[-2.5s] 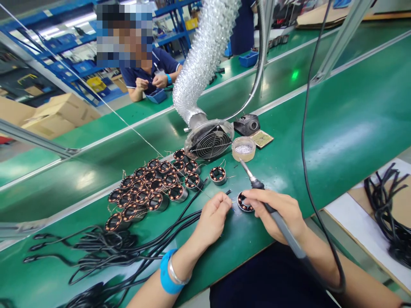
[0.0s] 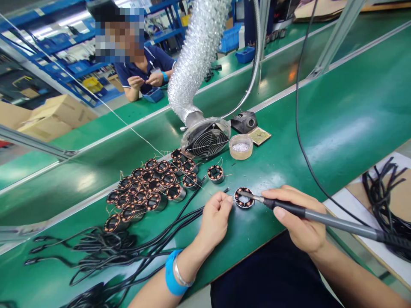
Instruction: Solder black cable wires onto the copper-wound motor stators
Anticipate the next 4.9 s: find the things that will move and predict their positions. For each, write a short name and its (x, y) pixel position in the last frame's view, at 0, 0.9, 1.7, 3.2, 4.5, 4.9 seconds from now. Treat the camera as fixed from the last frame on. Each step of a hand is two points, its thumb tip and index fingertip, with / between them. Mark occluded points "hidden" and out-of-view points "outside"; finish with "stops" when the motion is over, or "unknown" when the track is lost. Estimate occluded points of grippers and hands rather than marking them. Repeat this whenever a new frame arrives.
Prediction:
soldering iron: (308, 214) (302, 233) (307, 221) (252, 206) (260, 191) (261, 196)
copper-wound motor stator: (216, 174) (216, 174) (216, 174) (216, 174) (240, 177) (243, 193)
black cable: (153, 246) (154, 245) (154, 245) (156, 246) (196, 273) (196, 273)
thin silver solder wire: (128, 127) (130, 130) (130, 130) (133, 126) (149, 126) (145, 125)
left hand: (234, 195)/(229, 206) (233, 196)/(229, 208) (233, 198)/(229, 209) (228, 199)/(228, 204) (230, 174)/(237, 177) unknown
right hand: (276, 206)/(265, 196) (271, 219)/(259, 216) (275, 210)/(264, 204) (235, 200)/(228, 195) (239, 191)/(246, 171) (246, 198)/(240, 182)

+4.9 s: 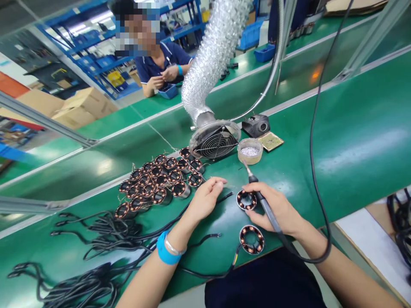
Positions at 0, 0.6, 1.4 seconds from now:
right hand: (250, 205)/(245, 189) (246, 212)/(242, 195) (243, 212)/(241, 196)

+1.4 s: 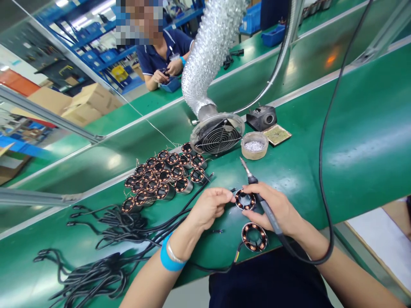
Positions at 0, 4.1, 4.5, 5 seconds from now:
soldering iron: (266, 208) (266, 207) (277, 208) (275, 208)
black cable: hidden outside (140, 208) (141, 207)
thin silver solder wire: (146, 120) hidden (146, 145) (139, 127)
left hand: (236, 195)/(231, 203) outside/(7, 242) (196, 225)/(197, 232) (197, 227)/(198, 233)

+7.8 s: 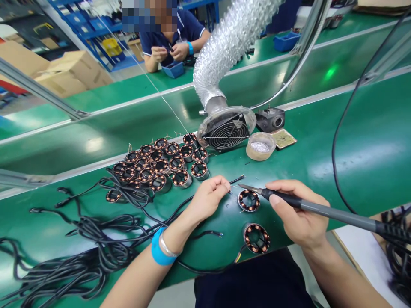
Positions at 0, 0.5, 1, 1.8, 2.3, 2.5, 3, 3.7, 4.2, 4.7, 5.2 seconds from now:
soldering iron: (308, 206) (306, 205) (305, 206) (300, 226) (303, 225) (292, 217) (264, 213) (266, 207) (316, 217) (312, 215) (310, 236)
thin silver solder wire: (161, 95) (163, 97) (162, 97) (161, 98) (161, 99) (161, 100) (157, 106) (146, 103) stops
left hand: (229, 186)/(229, 192) (229, 187)/(228, 193) (229, 187)/(228, 194) (231, 188)/(228, 195) (230, 188)/(228, 195) (231, 188)/(229, 196) (236, 190)/(227, 201) (236, 191)/(228, 201) (233, 193)/(227, 203) stops
right hand: (271, 194)/(268, 188) (270, 194)/(266, 188) (270, 195)/(266, 189) (266, 207)/(260, 200) (269, 207)/(263, 197) (259, 195)/(253, 181) (241, 197)/(235, 192) (245, 194)/(240, 184) (279, 205)/(270, 195) (276, 206)/(268, 201) (275, 221)/(265, 214)

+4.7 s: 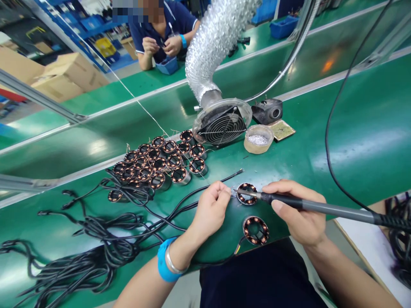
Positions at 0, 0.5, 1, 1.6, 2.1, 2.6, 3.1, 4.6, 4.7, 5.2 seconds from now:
soldering iron: (308, 205) (306, 226) (315, 222) (299, 214) (259, 216) (264, 211) (267, 211) (311, 231) (316, 231) (326, 210)
thin silver solder wire: (137, 101) (137, 101) (135, 101) (131, 107) (133, 102) (134, 100) (133, 101) (138, 104) stops
left hand: (231, 188)/(226, 198) (232, 189)/(227, 200) (231, 188)/(226, 199) (232, 187)/(227, 201) (233, 193)/(231, 208) (234, 192)/(231, 205) (238, 191)/(229, 200) (236, 193)/(228, 203) stops
right hand: (273, 198)/(265, 193) (272, 213)/(261, 206) (277, 209)/(269, 200) (264, 195)/(258, 181) (241, 195)/(231, 196) (243, 197)/(233, 195) (243, 199)/(240, 195) (278, 216)/(262, 211) (282, 216)/(265, 211) (285, 197)/(278, 188)

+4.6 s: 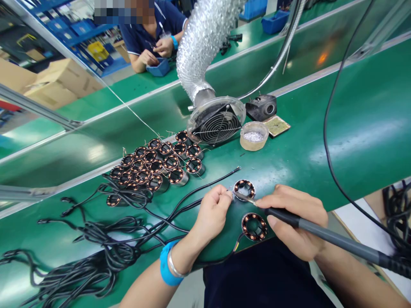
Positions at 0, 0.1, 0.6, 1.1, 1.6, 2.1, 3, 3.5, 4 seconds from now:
soldering iron: (305, 224) (310, 224) (319, 203) (307, 223) (313, 222) (295, 176) (263, 200) (262, 198) (256, 194)
left hand: (233, 191)/(225, 202) (233, 191)/(225, 202) (234, 191)/(226, 202) (233, 191)/(226, 202) (231, 191)/(226, 202) (230, 191)/(226, 202) (235, 194)/(227, 197) (227, 189)/(224, 195) (230, 192)/(230, 193)
right hand: (273, 212)/(257, 208) (277, 212)/(260, 208) (280, 193)/(272, 184) (273, 211)/(259, 207) (279, 211)/(266, 204) (270, 164)/(268, 150) (243, 190)/(237, 189) (241, 190)/(236, 187) (236, 189)/(228, 182)

